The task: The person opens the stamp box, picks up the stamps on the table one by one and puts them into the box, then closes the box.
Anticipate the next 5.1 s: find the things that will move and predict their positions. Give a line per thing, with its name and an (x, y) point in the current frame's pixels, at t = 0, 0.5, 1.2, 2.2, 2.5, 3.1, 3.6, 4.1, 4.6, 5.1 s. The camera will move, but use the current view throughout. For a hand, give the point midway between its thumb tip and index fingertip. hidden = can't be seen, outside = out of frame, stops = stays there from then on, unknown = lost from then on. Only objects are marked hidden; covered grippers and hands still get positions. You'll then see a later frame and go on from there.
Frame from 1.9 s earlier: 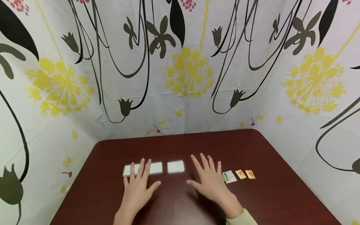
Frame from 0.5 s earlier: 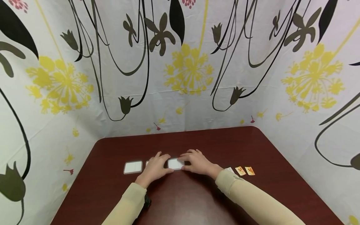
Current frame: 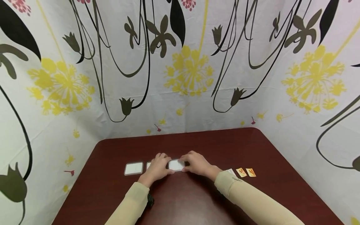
clear plastic box lid: (176, 165) (176, 165) (176, 165) (176, 165) (177, 165) (177, 165) (177, 165) (177, 163) (176, 156) (176, 151)
left hand: (177, 166) (177, 167) (177, 167) (177, 167) (177, 166) (177, 166) (178, 166) (178, 164) (176, 159) (175, 153)
right hand: (183, 166) (183, 166) (183, 166) (183, 166) (183, 166) (183, 167) (184, 166) (184, 165) (183, 158) (183, 153)

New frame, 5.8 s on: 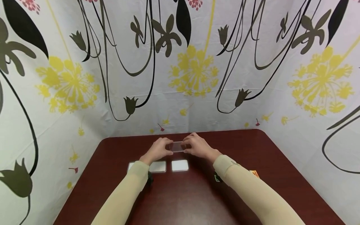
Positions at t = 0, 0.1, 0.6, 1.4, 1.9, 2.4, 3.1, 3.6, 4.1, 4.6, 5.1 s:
left hand: (177, 148) (177, 147) (178, 147) (177, 149) (177, 148) (172, 145) (164, 152) (159, 161) (158, 166) stops
right hand: (185, 149) (185, 149) (186, 148) (186, 150) (186, 149) (188, 145) (178, 153) (169, 162) (166, 168) stops

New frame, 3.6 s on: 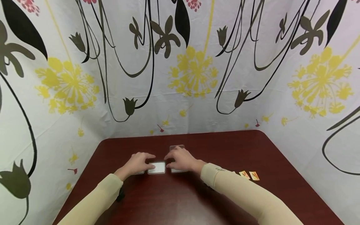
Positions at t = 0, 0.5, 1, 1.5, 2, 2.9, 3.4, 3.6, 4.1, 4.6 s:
left hand: (159, 162) (158, 168) (157, 169) (157, 170) (157, 170) (157, 170) (157, 170) (156, 170) (157, 170) (156, 165)
right hand: (169, 164) (165, 169) (165, 170) (165, 171) (164, 171) (165, 171) (165, 170) (164, 170) (164, 170) (164, 164)

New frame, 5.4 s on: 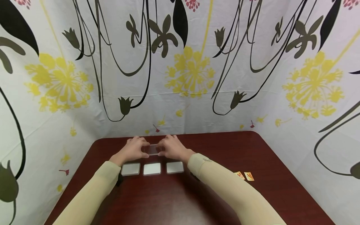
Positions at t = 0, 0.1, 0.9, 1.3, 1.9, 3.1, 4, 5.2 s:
left hand: (153, 151) (153, 149) (154, 150) (155, 153) (155, 151) (138, 156) (132, 170) (132, 171)
right hand: (160, 152) (160, 150) (161, 151) (162, 154) (162, 153) (149, 157) (138, 173) (138, 174)

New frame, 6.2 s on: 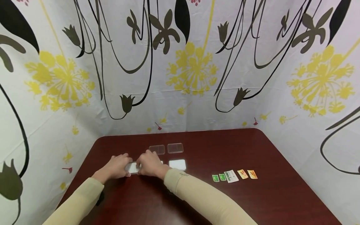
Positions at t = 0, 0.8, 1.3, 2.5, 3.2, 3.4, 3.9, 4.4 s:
clear plastic box lid: (133, 167) (132, 165) (133, 157) (138, 153) stops
left hand: (135, 169) (134, 168) (134, 159) (139, 153) (139, 151) (141, 149) (156, 154) (170, 164)
right hand: (140, 171) (140, 169) (141, 160) (153, 147) (160, 147) (163, 147) (176, 153) (197, 161)

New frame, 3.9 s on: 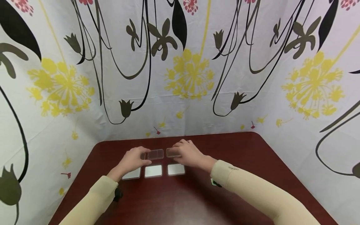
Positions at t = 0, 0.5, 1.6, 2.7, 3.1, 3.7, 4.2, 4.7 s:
small green stamp: (213, 182) (213, 182) (215, 180) (214, 182) (210, 178) (203, 173) (197, 169) (188, 166)
left hand: (154, 158) (169, 167) (176, 169) stops
right hand: (174, 156) (195, 165) (214, 182) (214, 183) (212, 178) (205, 172) (199, 168) (191, 166)

